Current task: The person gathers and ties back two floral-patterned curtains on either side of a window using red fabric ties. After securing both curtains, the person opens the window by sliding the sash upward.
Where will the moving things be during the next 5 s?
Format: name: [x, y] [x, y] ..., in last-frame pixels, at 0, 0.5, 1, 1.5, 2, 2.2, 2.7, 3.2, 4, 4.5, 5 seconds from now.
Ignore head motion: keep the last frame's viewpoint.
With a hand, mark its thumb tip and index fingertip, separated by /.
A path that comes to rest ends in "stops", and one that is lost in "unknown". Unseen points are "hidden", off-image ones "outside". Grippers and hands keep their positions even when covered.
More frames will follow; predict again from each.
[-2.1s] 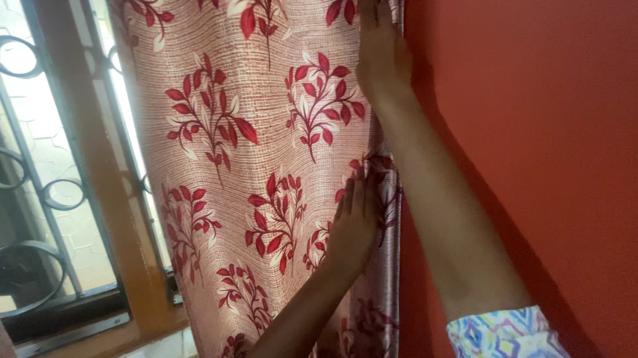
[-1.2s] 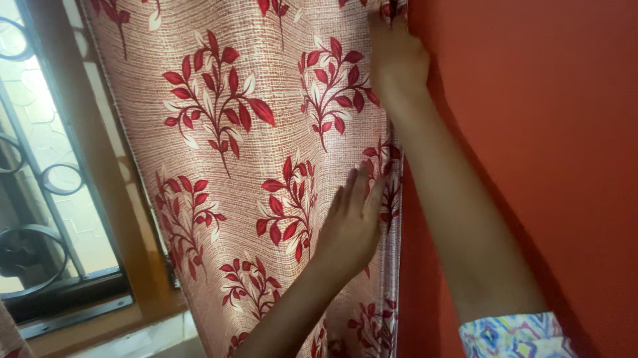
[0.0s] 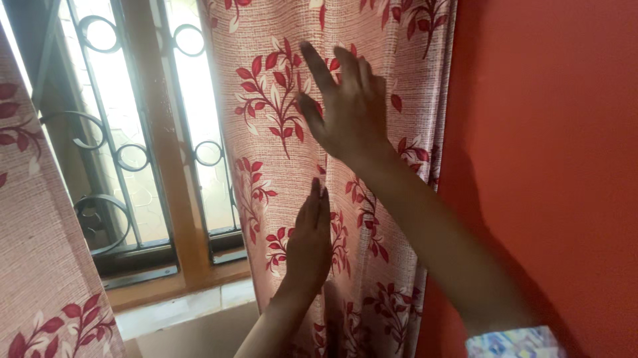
pink floral curtain: [329, 164] [340, 163] [402, 166] [398, 173] [402, 194] [402, 193] [404, 192] [401, 197] stops
left hand: [315, 228]/[324, 189] [343, 225]/[358, 182] [399, 241]/[418, 200] [388, 261]/[393, 240] [364, 268]/[365, 231] [378, 280]/[374, 233] [408, 282]/[382, 242] [403, 281]/[377, 246] [388, 284]/[373, 250] [389, 285]/[374, 252] [399, 281]/[382, 249]
right hand: [303, 96]/[311, 48] [360, 69]/[354, 31] [460, 68]/[450, 28] [434, 114]/[421, 96] [422, 174]/[414, 157] [416, 188]/[408, 183] [400, 219]/[399, 209] [394, 224]/[395, 222] [393, 229]/[394, 225] [394, 230]/[394, 228] [397, 236]/[399, 233]

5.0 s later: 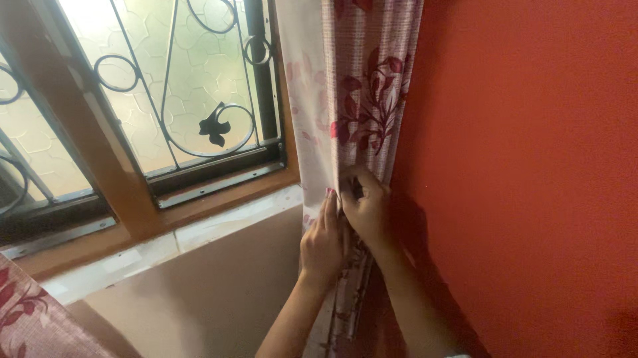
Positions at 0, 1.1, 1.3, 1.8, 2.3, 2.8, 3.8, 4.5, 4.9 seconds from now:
pink floral curtain: [346, 134] [335, 147] [334, 151] [335, 136] [348, 103] [348, 104] [344, 114] [350, 121] [348, 127]
left hand: [345, 222]/[327, 193] [332, 194]/[299, 153] [320, 190]/[300, 151] [314, 184]/[298, 143] [331, 175]/[340, 119] [332, 171]/[339, 116] [329, 128]/[305, 63] [344, 171]/[309, 119] [335, 173]/[324, 142]
right hand: [341, 179]/[344, 176] [322, 98]/[348, 46] [284, 66]/outside outside outside outside [334, 102]/[336, 95] [322, 216]/[329, 190] [322, 241]/[327, 236]

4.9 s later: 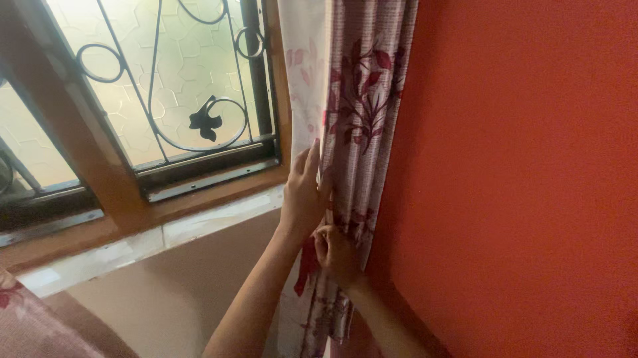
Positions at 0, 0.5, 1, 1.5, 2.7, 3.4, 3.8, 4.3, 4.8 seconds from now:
pink floral curtain: [341, 124] [343, 137] [345, 138] [344, 137] [344, 146] [340, 150] [343, 151] [349, 152] [349, 153]
left hand: [326, 170]/[316, 139] [337, 204]/[316, 179] [326, 229]/[323, 223] [332, 237]/[323, 226] [331, 238]/[324, 233] [323, 235]/[322, 231] [328, 234]/[327, 230] stops
right hand: [314, 237]/[319, 231] [336, 231]/[346, 220] [339, 238]/[340, 235] [337, 245]/[333, 241] [340, 246]/[333, 243] [351, 240]/[357, 221] [340, 256]/[336, 250] [338, 259]/[347, 251] [339, 256]/[346, 251]

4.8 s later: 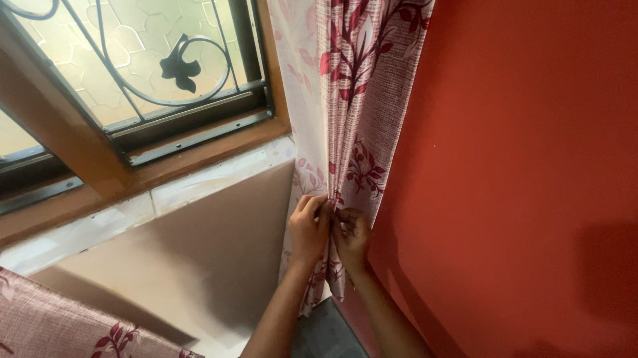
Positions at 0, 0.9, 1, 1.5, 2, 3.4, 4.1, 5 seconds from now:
pink floral curtain: [346, 104] [352, 104] [351, 103] [345, 106] [346, 107] [331, 104] [329, 94] [345, 94]
left hand: [330, 201]/[327, 196] [324, 204]/[325, 197] [323, 205]/[324, 196] [322, 203]/[323, 200] [334, 207]/[333, 199] [338, 206]/[334, 207] [371, 119]/[311, 58] outside
right hand: [335, 219]/[343, 213] [337, 210]/[337, 205] [338, 210]/[337, 204] [345, 208]/[344, 200] [342, 212]/[343, 208] [350, 191]/[350, 192] [340, 203]/[347, 208] [347, 197]/[353, 200]

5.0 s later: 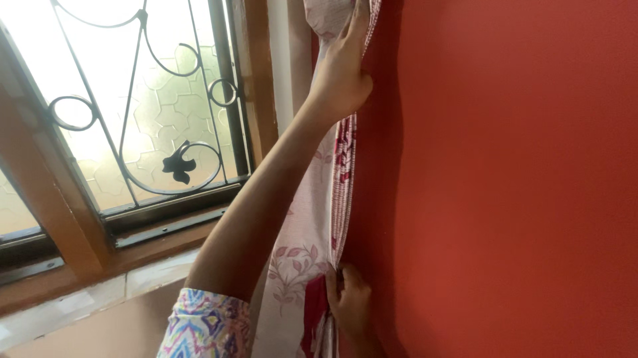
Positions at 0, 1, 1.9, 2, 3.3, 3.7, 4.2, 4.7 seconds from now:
pink floral curtain: [324, 179] [333, 170] [333, 193] [333, 193] [330, 206] [335, 205] [329, 203] [335, 205]
red fabric tie: [315, 308] [315, 308] [315, 308] [315, 308] [284, 296] [297, 291] [318, 298] [302, 278]
right hand: [332, 269]/[338, 273] [336, 276]/[343, 274] [350, 281]/[355, 278] [351, 280]/[356, 277] [350, 286]/[353, 284] [351, 300]/[342, 292] [334, 300]/[338, 290] [346, 297]/[348, 292]

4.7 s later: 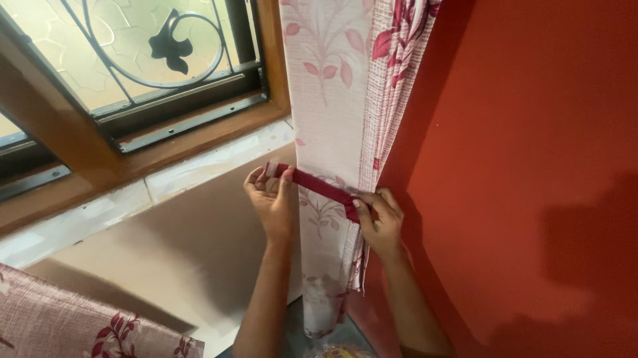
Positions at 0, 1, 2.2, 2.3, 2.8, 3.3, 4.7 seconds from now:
pink floral curtain: [347, 99] [340, 101] [327, 116] [328, 115] [342, 117] [325, 118] [271, 118]
red fabric tie: [317, 185] [339, 216] [283, 232] [284, 230] [283, 228] [277, 237] [313, 187]
left hand: [284, 176]/[265, 169] [316, 163]/[326, 138] [326, 172]/[325, 150] [326, 172]/[323, 151] [323, 173]/[318, 156] [305, 171]/[297, 160] [300, 213]/[302, 210]
right hand: [357, 200]/[360, 195] [342, 215]/[340, 211] [338, 190]/[340, 174] [336, 191]/[339, 175] [342, 192]/[347, 172] [324, 218]/[340, 186] [310, 206]/[308, 181]

